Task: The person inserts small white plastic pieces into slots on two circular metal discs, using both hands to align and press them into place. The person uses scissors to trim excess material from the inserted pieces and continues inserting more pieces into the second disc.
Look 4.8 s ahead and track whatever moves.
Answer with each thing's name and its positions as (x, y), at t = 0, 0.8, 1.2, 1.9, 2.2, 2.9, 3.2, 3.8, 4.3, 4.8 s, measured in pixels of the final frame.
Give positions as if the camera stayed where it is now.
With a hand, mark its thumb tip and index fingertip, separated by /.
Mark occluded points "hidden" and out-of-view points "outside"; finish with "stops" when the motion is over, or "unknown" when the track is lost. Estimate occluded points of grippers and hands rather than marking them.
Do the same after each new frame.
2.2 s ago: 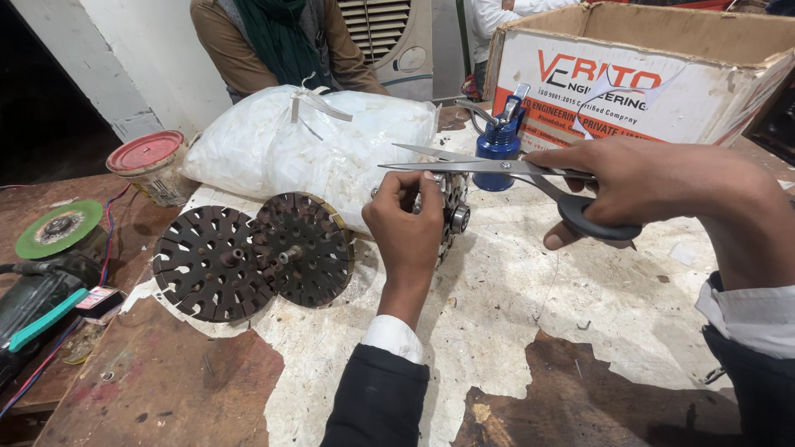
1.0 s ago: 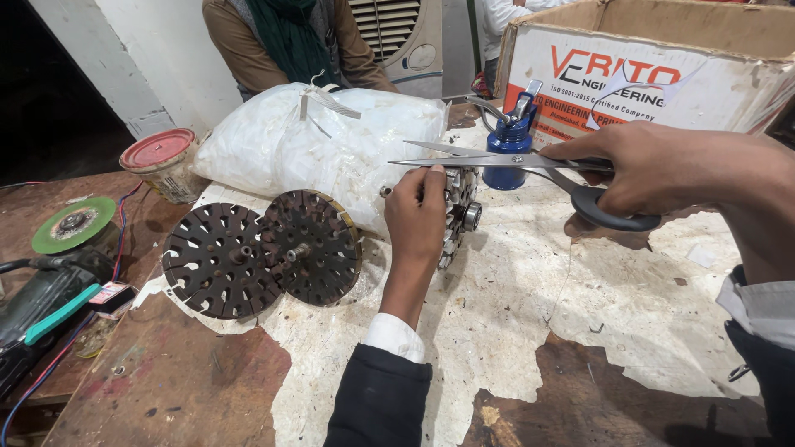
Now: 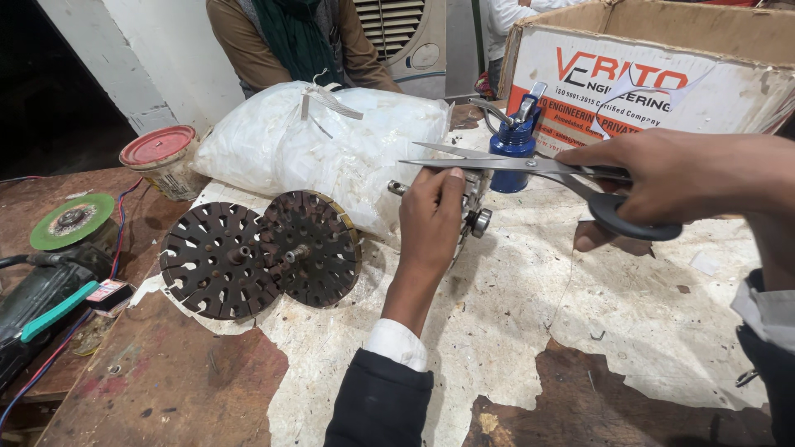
black-handled scissors: (559, 174) (550, 163) (541, 148) (559, 225) (552, 235) (527, 251) stops
slotted metal disc with white inserts: (466, 214) (461, 210) (464, 207) (458, 206) (455, 209) (459, 207) (460, 210) (457, 221) (461, 241) (465, 243)
left hand: (458, 169)/(463, 181) (446, 165)/(454, 179) (446, 160)/(456, 163) (439, 164)/(450, 150) (467, 172)/(448, 154) (454, 183)/(441, 175) (448, 185)/(437, 175) (445, 182)/(435, 174) (432, 177)/(445, 183) (425, 178)/(438, 186)
right hand: (580, 248)/(577, 167) (620, 201)/(569, 151) (560, 194)/(533, 151) (569, 274)/(548, 213) (562, 283)/(531, 213) (490, 196)/(484, 170) (474, 183)/(458, 167) (460, 185)/(459, 172) (471, 191)/(455, 189) (469, 192)/(465, 179)

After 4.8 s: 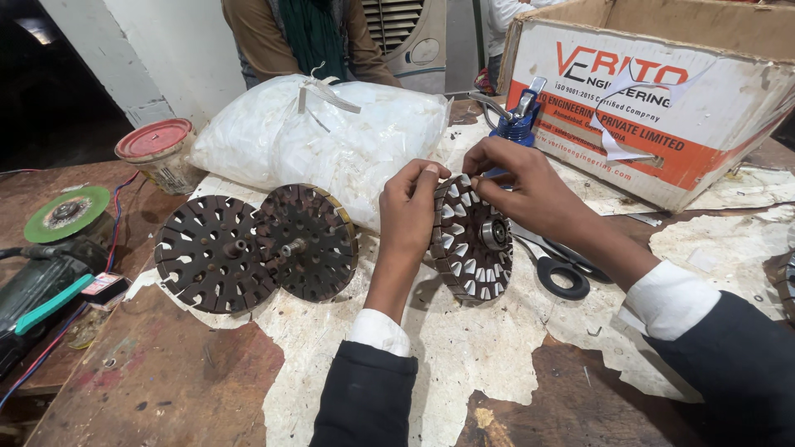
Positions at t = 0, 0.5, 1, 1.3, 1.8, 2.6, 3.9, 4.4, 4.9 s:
left hand: (431, 168)/(444, 178) (431, 167)/(444, 180) (434, 165)/(442, 178) (432, 166)/(444, 179) (441, 183)/(452, 182) (433, 183)/(444, 185) (441, 185)/(450, 188) (442, 182)/(450, 182) (450, 182)/(456, 187)
right hand: (477, 184)/(473, 170) (476, 185)/(473, 173) (475, 191)/(470, 168) (473, 194)/(471, 167) (466, 181)/(463, 178) (464, 180)/(446, 187) (480, 183)/(452, 187) (484, 190)/(461, 180) (482, 196)/(459, 184)

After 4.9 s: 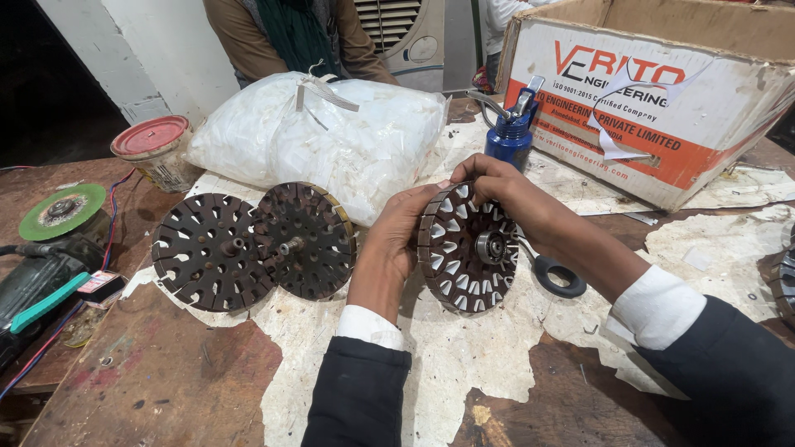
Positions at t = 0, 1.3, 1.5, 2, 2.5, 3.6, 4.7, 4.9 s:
slotted metal disc with white inserts: (468, 246) (479, 239) stops
left hand: (444, 184)/(451, 188) (458, 169)/(461, 188) (458, 168)/(464, 188) (464, 175)/(472, 187) (462, 171)/(468, 186) (459, 170)/(467, 187) (445, 163)/(456, 186) (431, 157)/(440, 180)
right hand: (476, 197)/(454, 185) (490, 185)/(478, 184) (487, 187)/(476, 185) (496, 186)/(481, 174) (490, 183)/(478, 173) (487, 191)/(477, 172) (478, 223)/(465, 186) (478, 222)/(459, 184)

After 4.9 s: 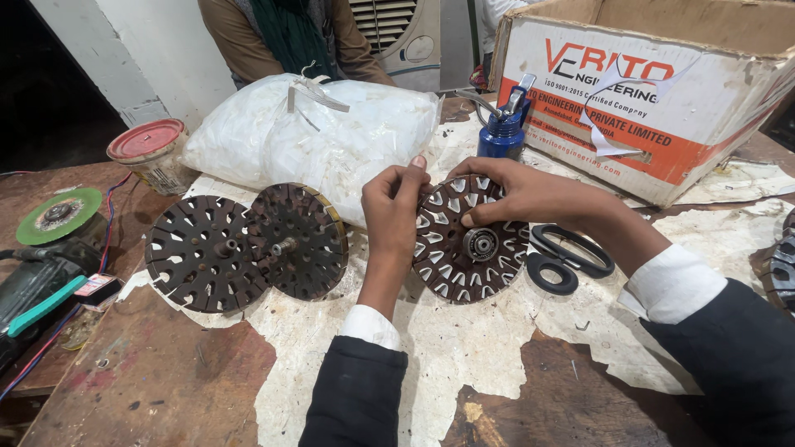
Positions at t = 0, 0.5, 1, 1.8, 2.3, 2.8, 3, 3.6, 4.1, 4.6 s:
slotted metal disc with white inserts: (471, 238) (470, 239) (467, 247) (451, 244) (435, 231) (434, 233) (432, 232) (429, 235) (443, 245) (438, 246)
left hand: (420, 159)/(430, 183) (393, 163)/(418, 185) (390, 165)/(435, 187) (430, 181)/(433, 171) (440, 182)/(435, 168) (436, 181)/(426, 169) (441, 181)/(419, 186) (441, 183)/(418, 188) (446, 189)/(444, 177) (405, 171)/(408, 176)
right hand: (467, 225)/(448, 187) (464, 226)/(452, 199) (468, 237)/(447, 199) (480, 254)/(433, 192) (539, 97)/(508, 184) (525, 116)/(513, 204) (522, 119)/(511, 206) (513, 124)/(505, 211) (450, 186)/(425, 176) (430, 214)/(413, 184)

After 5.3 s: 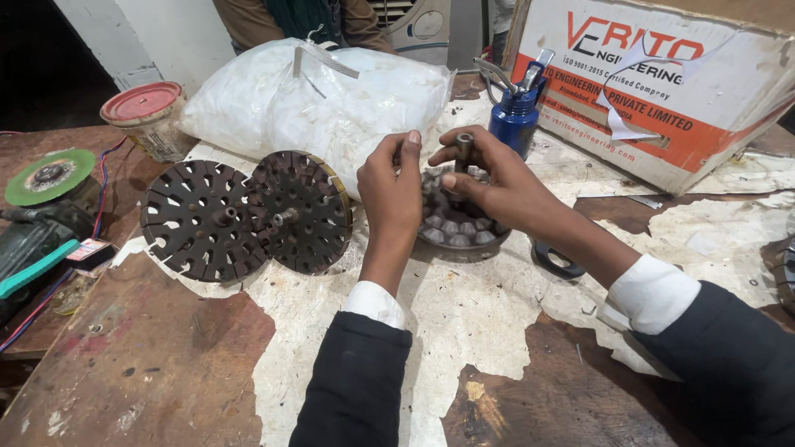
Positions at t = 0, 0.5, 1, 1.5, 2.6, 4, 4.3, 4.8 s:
slotted metal disc with white inserts: (460, 214) (461, 218) (459, 217) (455, 215) (454, 217) (457, 217) (457, 216) (493, 184)
left hand: (414, 135)/(414, 142) (416, 134)/(416, 145) (416, 135)/(417, 149) (419, 133)/(421, 150) (453, 151)/(451, 137) (422, 130)/(434, 138) (402, 128)/(421, 144) (392, 128)/(415, 145)
right hand: (445, 179)/(440, 143) (446, 177)/(466, 151) (449, 173)/(438, 156) (455, 167)/(442, 153) (445, 203)/(449, 177) (442, 212)/(468, 189) (449, 213)/(481, 198) (485, 174)/(513, 164)

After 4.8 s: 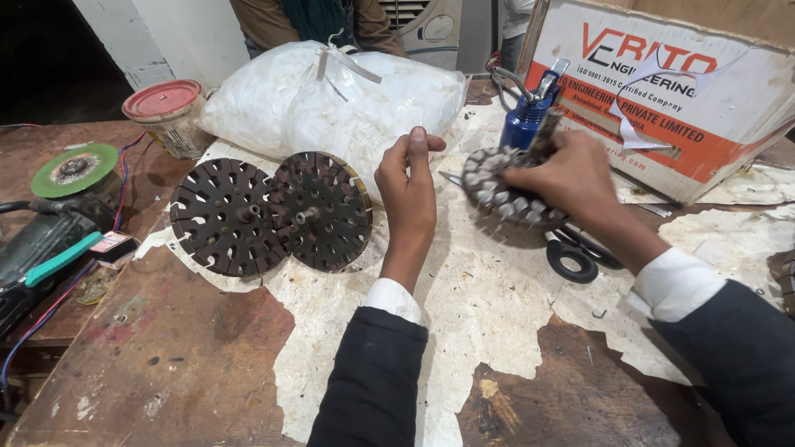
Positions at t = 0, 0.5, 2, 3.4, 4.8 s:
black-handled scissors: (559, 233) (559, 233) (534, 245) (483, 233) (483, 233)
slotted metal disc with white inserts: (515, 186) (593, 182) stops
tied bag of white plastic pieces: (334, 106) (334, 106) (334, 106) (356, 121) (345, 105)
left hand: (419, 128)/(439, 145) (470, 160)/(464, 174) (426, 168)/(360, 149) (404, 151)/(363, 154) (428, 147)/(390, 143)
right hand: (508, 177)/(535, 167) (572, 161)/(615, 161) (506, 207)/(511, 184) (474, 201)/(490, 208) (433, 159)/(435, 89)

